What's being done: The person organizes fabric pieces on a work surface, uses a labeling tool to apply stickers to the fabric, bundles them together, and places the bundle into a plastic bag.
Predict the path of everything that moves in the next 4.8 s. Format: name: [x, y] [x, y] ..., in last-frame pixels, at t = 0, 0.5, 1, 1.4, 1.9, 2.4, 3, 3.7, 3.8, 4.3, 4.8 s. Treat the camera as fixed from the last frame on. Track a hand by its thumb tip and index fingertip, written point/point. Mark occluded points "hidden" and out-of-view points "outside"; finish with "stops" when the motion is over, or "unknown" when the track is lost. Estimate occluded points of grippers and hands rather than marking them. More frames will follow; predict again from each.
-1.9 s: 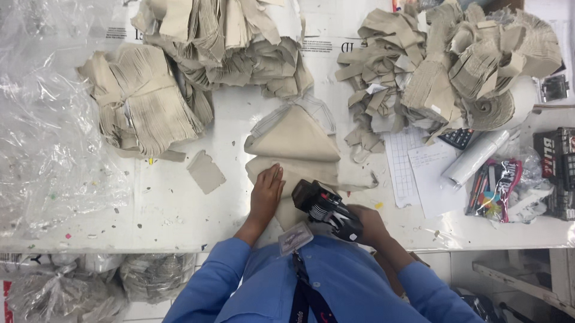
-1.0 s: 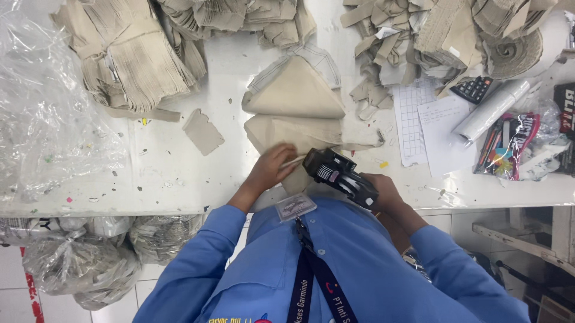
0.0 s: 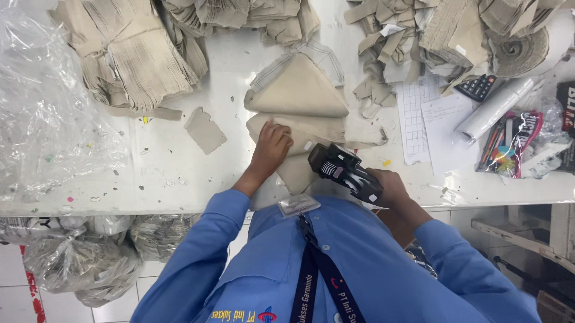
black handheld labeling gun: [344, 170] [345, 170] [344, 171] [346, 172] [341, 169] [413, 137] [419, 130] stops
left hand: [293, 144]/[291, 142] [285, 144]/[290, 135] [289, 134]/[282, 121] [281, 145]/[290, 130] [301, 194]/[305, 188] [308, 156]/[314, 149] [313, 156]/[305, 155] [313, 135]/[312, 128] [313, 137]/[315, 129] [313, 167]/[314, 161] [313, 120]/[315, 115]
right hand: [365, 193]/[368, 184] [355, 194]/[359, 186] [359, 195]/[360, 190] [361, 198]/[365, 194] [359, 191]/[366, 185] [402, 161]/[428, 151] [363, 62]/[365, 46] [356, 72]/[353, 70] [360, 72]/[354, 64] [365, 72]/[362, 69] [344, 52]/[344, 49]

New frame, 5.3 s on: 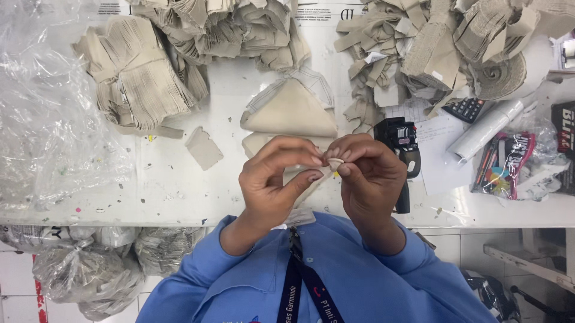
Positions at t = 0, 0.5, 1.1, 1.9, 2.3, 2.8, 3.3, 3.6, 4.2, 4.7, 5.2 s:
small beige fabric finger sleeve: [335, 164] [324, 207] [306, 218] [308, 212] [318, 203] [305, 210] [293, 161] [284, 167] [297, 230] [293, 254] [286, 162]
left hand: [323, 173]/[321, 161] [301, 217]/[320, 209] [296, 214]/[310, 215] [298, 205]/[305, 212] [316, 212]/[323, 214] [306, 209]/[314, 226] [280, 178]/[308, 164] [262, 222]/[297, 166] [261, 232]/[312, 205] [272, 241]/[310, 264] [288, 171]/[283, 176]
right hand: [342, 166]/[345, 166] [304, 212]/[320, 202] [316, 209]/[311, 207] [310, 205]/[304, 214] [316, 180]/[312, 197] [302, 183]/[301, 197] [287, 188]/[293, 183] [292, 181]/[292, 178] [310, 212]/[300, 212] [292, 236]/[296, 233] [395, 171]/[432, 166]

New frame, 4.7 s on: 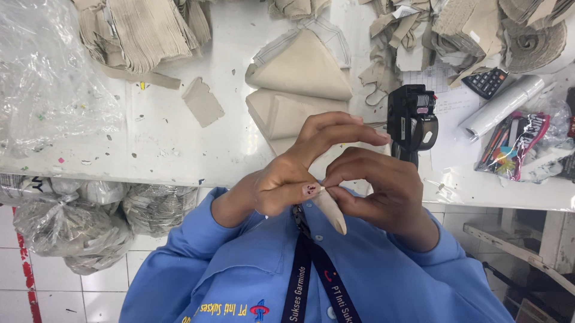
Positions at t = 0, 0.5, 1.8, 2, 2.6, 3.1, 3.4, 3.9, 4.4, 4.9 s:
black handheld labeling gun: [412, 124] [412, 124] [333, 149] [330, 145] [334, 148] [335, 148] [336, 149] [336, 146] stops
stack of beige fabric panels with paper pattern: [299, 95] [297, 97] [290, 93] [292, 93] [290, 96] [291, 103] stops
small beige fabric finger sleeve: [330, 210] [302, 119] hidden hidden hidden hidden hidden hidden hidden hidden
left hand: [316, 191]/[350, 221] [304, 129]/[298, 135] [287, 120]/[277, 121] [285, 122]/[277, 120] [289, 124]/[279, 124] [287, 123]/[276, 127] [289, 124]/[280, 125] [287, 127]/[280, 126] [287, 126]/[279, 125] [287, 125]/[284, 126]
right hand: [325, 191]/[329, 189] [417, 139]/[459, 135] [352, 173]/[358, 166] [347, 173]/[352, 161] [361, 172]/[361, 162] [362, 174]/[361, 160] [367, 174]/[363, 157] [363, 169]/[363, 158] [363, 165]/[358, 155] [363, 166]/[361, 153]

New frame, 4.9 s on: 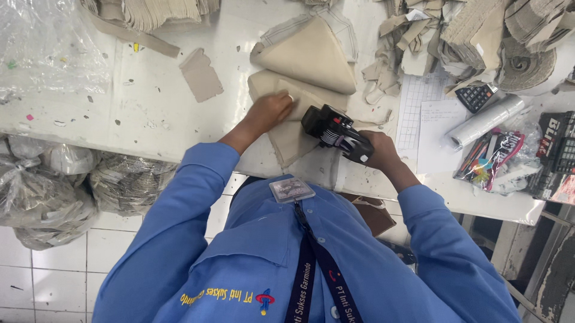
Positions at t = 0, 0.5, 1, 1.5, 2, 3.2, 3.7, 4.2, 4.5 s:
black handheld labeling gun: [338, 133] [341, 131] [344, 127] [341, 129] [341, 125] [345, 118] [343, 121] [333, 122] [352, 129]
left hand: [293, 109]/[289, 110] [293, 117]/[289, 119] [297, 129]/[291, 125] [296, 128]/[290, 125] [297, 126]/[291, 119] [299, 125]/[292, 122] [292, 127]/[286, 116] [289, 105]/[285, 105] [300, 141]/[296, 130]
right hand: [360, 160]/[359, 148] [359, 160]/[358, 146] [361, 157]/[362, 143] [362, 156]/[366, 147] [364, 152]/[368, 143] [359, 149]/[366, 142] [363, 149]/[368, 138] [346, 152]/[356, 146] [366, 159]/[376, 156]

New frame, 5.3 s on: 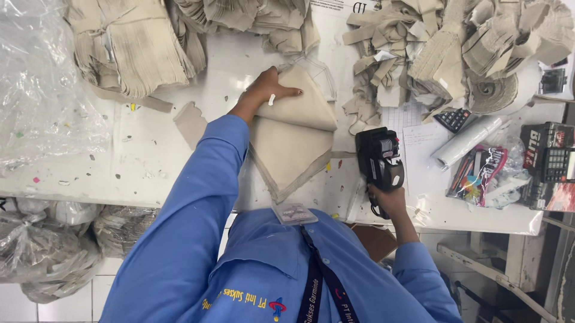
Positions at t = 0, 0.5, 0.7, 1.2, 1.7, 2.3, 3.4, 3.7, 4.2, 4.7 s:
black handheld labeling gun: [381, 161] [373, 160] [373, 161] [373, 164] [358, 181] [327, 183] [330, 182] [329, 177] [326, 173] [329, 179]
stack of beige fabric panels with paper pattern: [293, 126] [292, 137] [290, 142] [291, 158] [290, 155] stops
left hand: [302, 97]/[279, 82] [285, 160]/[287, 156] [300, 142]/[278, 127] [298, 145]/[286, 142] [286, 157]/[289, 148] [292, 168]/[288, 165] [285, 159]/[280, 158] [289, 153]/[279, 151] stops
right hand: [368, 193]/[379, 186] [362, 186]/[377, 186] [364, 189]/[378, 187] [361, 196]/[376, 186] [359, 213]/[368, 210] [348, 210]/[348, 194] [348, 201]/[346, 188] [348, 202]/[347, 184] [348, 196]/[346, 183] [343, 197]/[346, 187]

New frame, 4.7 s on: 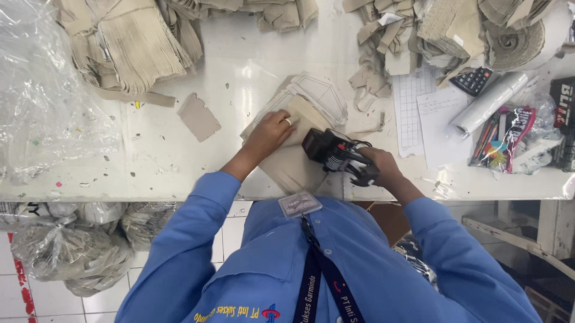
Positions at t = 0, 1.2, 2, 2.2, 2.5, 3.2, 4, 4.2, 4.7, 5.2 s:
black handheld labeling gun: [340, 155] [343, 154] [343, 154] [342, 152] [344, 155] [341, 145] [345, 146] [342, 146] [339, 144] [350, 144]
left hand: [295, 131]/[288, 132] [302, 145]/[296, 147] [297, 139]/[290, 138] [301, 149]/[296, 147] [301, 145]/[294, 142] [300, 137]/[292, 132] [300, 142]/[292, 134] [289, 125]/[286, 123] [295, 123]/[291, 120] [303, 146]/[301, 144]
right hand: [356, 173]/[358, 162] [363, 169]/[363, 160] [360, 169]/[361, 160] [364, 167]/[365, 158] [361, 170]/[363, 160] [367, 165]/[362, 154] [376, 170]/[368, 152] [369, 172]/[362, 151] [360, 165]/[359, 156] [363, 166]/[365, 157]

